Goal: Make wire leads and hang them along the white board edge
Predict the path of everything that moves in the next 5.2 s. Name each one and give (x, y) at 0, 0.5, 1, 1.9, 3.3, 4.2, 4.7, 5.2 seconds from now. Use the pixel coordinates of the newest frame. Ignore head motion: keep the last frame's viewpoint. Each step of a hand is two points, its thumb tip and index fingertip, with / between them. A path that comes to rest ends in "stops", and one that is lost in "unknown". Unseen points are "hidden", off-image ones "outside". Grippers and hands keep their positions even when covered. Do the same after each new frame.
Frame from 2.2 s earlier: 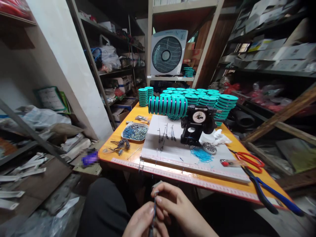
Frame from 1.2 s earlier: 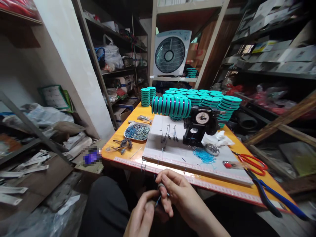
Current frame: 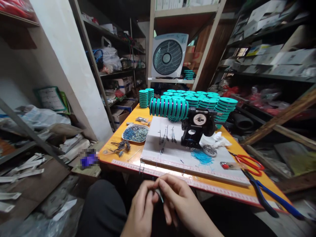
thin wire lead with dark weight: (159, 196) (161, 153) (159, 170) (154, 195) (162, 204) outside (166, 162) (163, 163)
left hand: (158, 189)/(159, 186) (162, 148)/(165, 159) (160, 167)/(167, 182) (154, 186)/(152, 193) (162, 191)/(164, 207) unknown
right hand: (158, 182)/(154, 188) (168, 135)/(160, 139) (165, 129)/(167, 139) (157, 185)/(155, 188) (168, 145)/(167, 154) (171, 145)/(168, 153) (165, 145)/(158, 154) (169, 136)/(167, 146)

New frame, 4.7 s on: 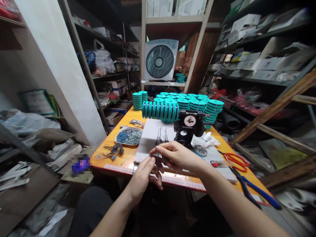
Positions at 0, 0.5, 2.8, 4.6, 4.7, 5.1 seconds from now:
thin wire lead with dark weight: (158, 165) (155, 165) (148, 214) (148, 213) (147, 211) (155, 147)
left hand: (155, 158)/(163, 164) (155, 154)/(155, 162) (152, 204)/(153, 203) unknown
right hand: (156, 148)/(151, 156) (160, 138)/(159, 148) (150, 213)/(151, 218) (160, 141)/(152, 142) (161, 137)/(152, 138) (153, 128)/(150, 131)

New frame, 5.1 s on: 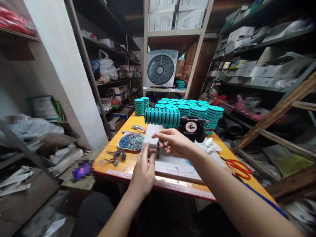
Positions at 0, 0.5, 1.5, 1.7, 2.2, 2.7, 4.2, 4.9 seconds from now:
thin wire lead with dark weight: (157, 153) (155, 176) (149, 202) (150, 203) (143, 191) hidden hidden hidden
thin wire lead with dark weight: (158, 154) (158, 154) (158, 154) (158, 154) (158, 151) (164, 171) (166, 171) (162, 165)
left hand: (154, 157)/(154, 149) (158, 161)/(162, 171) (151, 200)/(149, 206) (151, 200)/(149, 208) (145, 198)/(142, 190) (161, 167)/(165, 158) (163, 208)/(170, 196) (161, 158)/(163, 168)
right hand: (155, 134)/(152, 137) (160, 131)/(160, 141) (150, 199)/(149, 199) (151, 198)/(152, 203) (157, 136)/(156, 134) (166, 143)/(160, 151) (167, 154)/(162, 162) (165, 141)/(165, 152)

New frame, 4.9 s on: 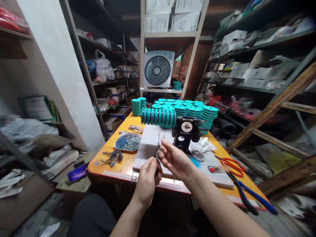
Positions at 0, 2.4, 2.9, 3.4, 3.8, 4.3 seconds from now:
thin wire lead with dark weight: (158, 165) (155, 225) (161, 228) (157, 181) (155, 157) (158, 184)
left hand: (157, 158)/(159, 167) (160, 233)/outside unknown
right hand: (162, 141)/(161, 152) (159, 211)/(156, 218) (163, 214)/(157, 221) unknown

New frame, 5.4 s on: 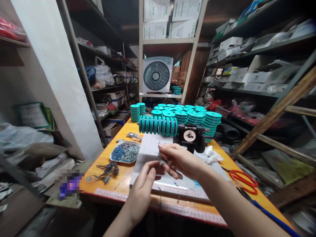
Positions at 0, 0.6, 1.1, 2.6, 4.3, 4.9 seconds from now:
thin wire lead with dark weight: (160, 197) (153, 192) (154, 207) hidden hidden hidden
left hand: (155, 169)/(160, 165) (158, 172)/(161, 183) (154, 199)/(158, 215) (154, 191)/(155, 174) (157, 226)/(168, 204) (166, 176)/(169, 188)
right hand: (159, 147)/(165, 159) (162, 145)/(164, 157) (161, 143)/(162, 156) (164, 157)/(158, 167) (168, 164)/(163, 173) (170, 158)/(167, 168)

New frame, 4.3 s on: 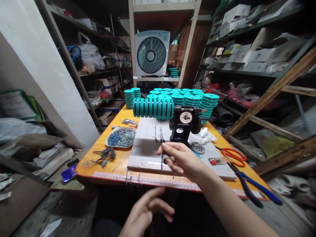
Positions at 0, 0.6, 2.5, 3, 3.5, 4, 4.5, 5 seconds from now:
thin wire lead with dark weight: (162, 165) (162, 164) (146, 227) (156, 221) (158, 164) (158, 199) (156, 212) (154, 212)
left hand: (153, 199)/(163, 180) (161, 156)/(165, 166) unknown
right hand: (163, 145)/(158, 154) (166, 139)/(162, 149) (146, 216)/(147, 223) (161, 210)/(157, 213) (161, 131)/(159, 143) (162, 130)/(163, 143) (163, 130)/(164, 142) (163, 129)/(166, 141)

